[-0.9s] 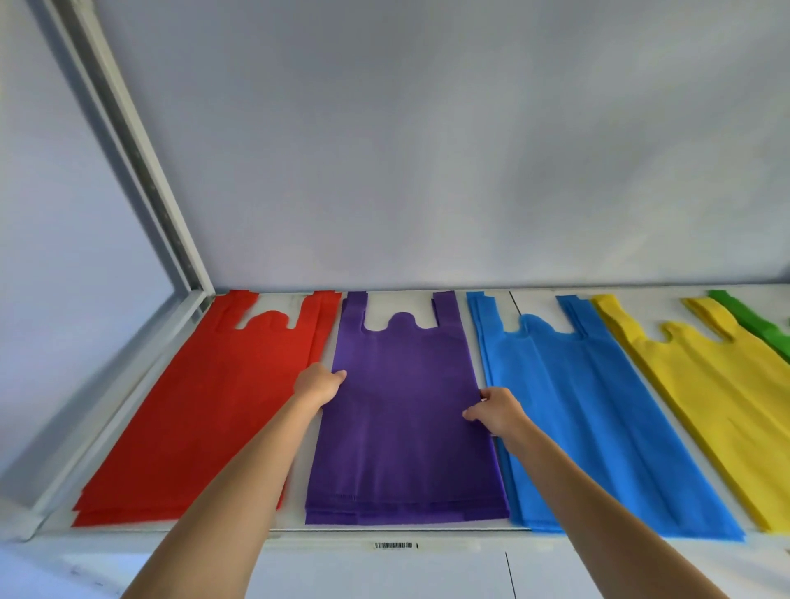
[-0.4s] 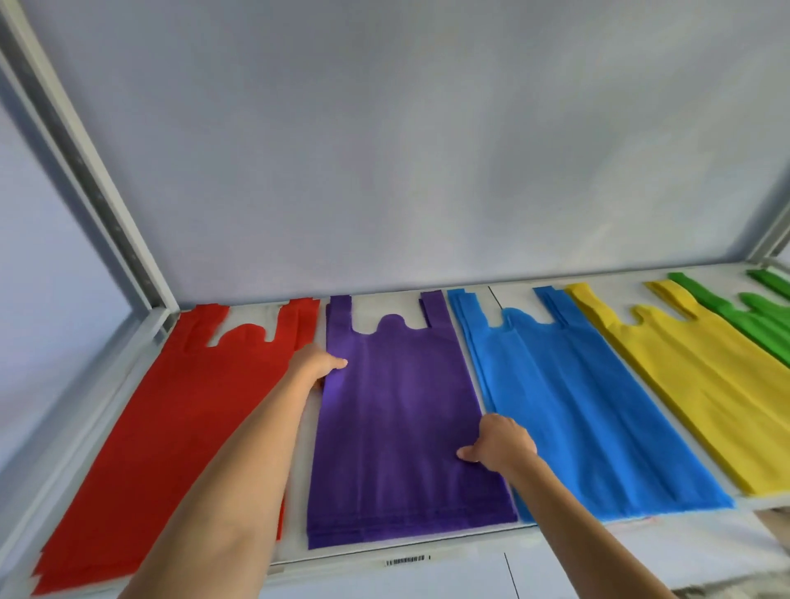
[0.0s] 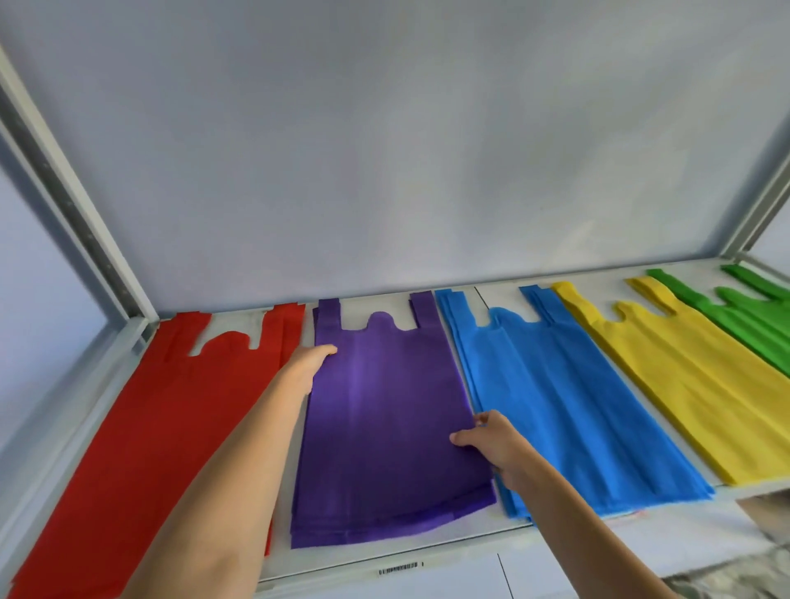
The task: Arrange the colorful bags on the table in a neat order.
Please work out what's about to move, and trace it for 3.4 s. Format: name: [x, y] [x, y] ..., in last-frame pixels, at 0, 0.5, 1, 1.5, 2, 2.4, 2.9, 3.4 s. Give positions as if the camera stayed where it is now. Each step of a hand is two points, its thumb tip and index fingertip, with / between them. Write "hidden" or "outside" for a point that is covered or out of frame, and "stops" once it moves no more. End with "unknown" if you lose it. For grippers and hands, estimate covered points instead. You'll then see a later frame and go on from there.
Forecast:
stack of purple bags: [385, 417] [381, 420] [355, 413] stops
stack of yellow bags: [697, 377] [697, 377] [697, 377] [697, 377] [697, 377] [697, 377] [697, 377] [679, 385]
left hand: [340, 353]/[333, 356] [334, 353]/[302, 353] [475, 336]/[472, 353] [481, 346]/[461, 345] [481, 343]/[451, 341] [474, 346]/[476, 358] [600, 332]/[611, 341] [614, 343]/[585, 342]
right hand: [451, 440]/[464, 431] [461, 431]/[468, 430] [625, 405]/[637, 393] [617, 398]/[625, 394] [623, 383]/[622, 379] [633, 395]/[621, 388] [777, 375]/[776, 364] [765, 384]/[754, 375]

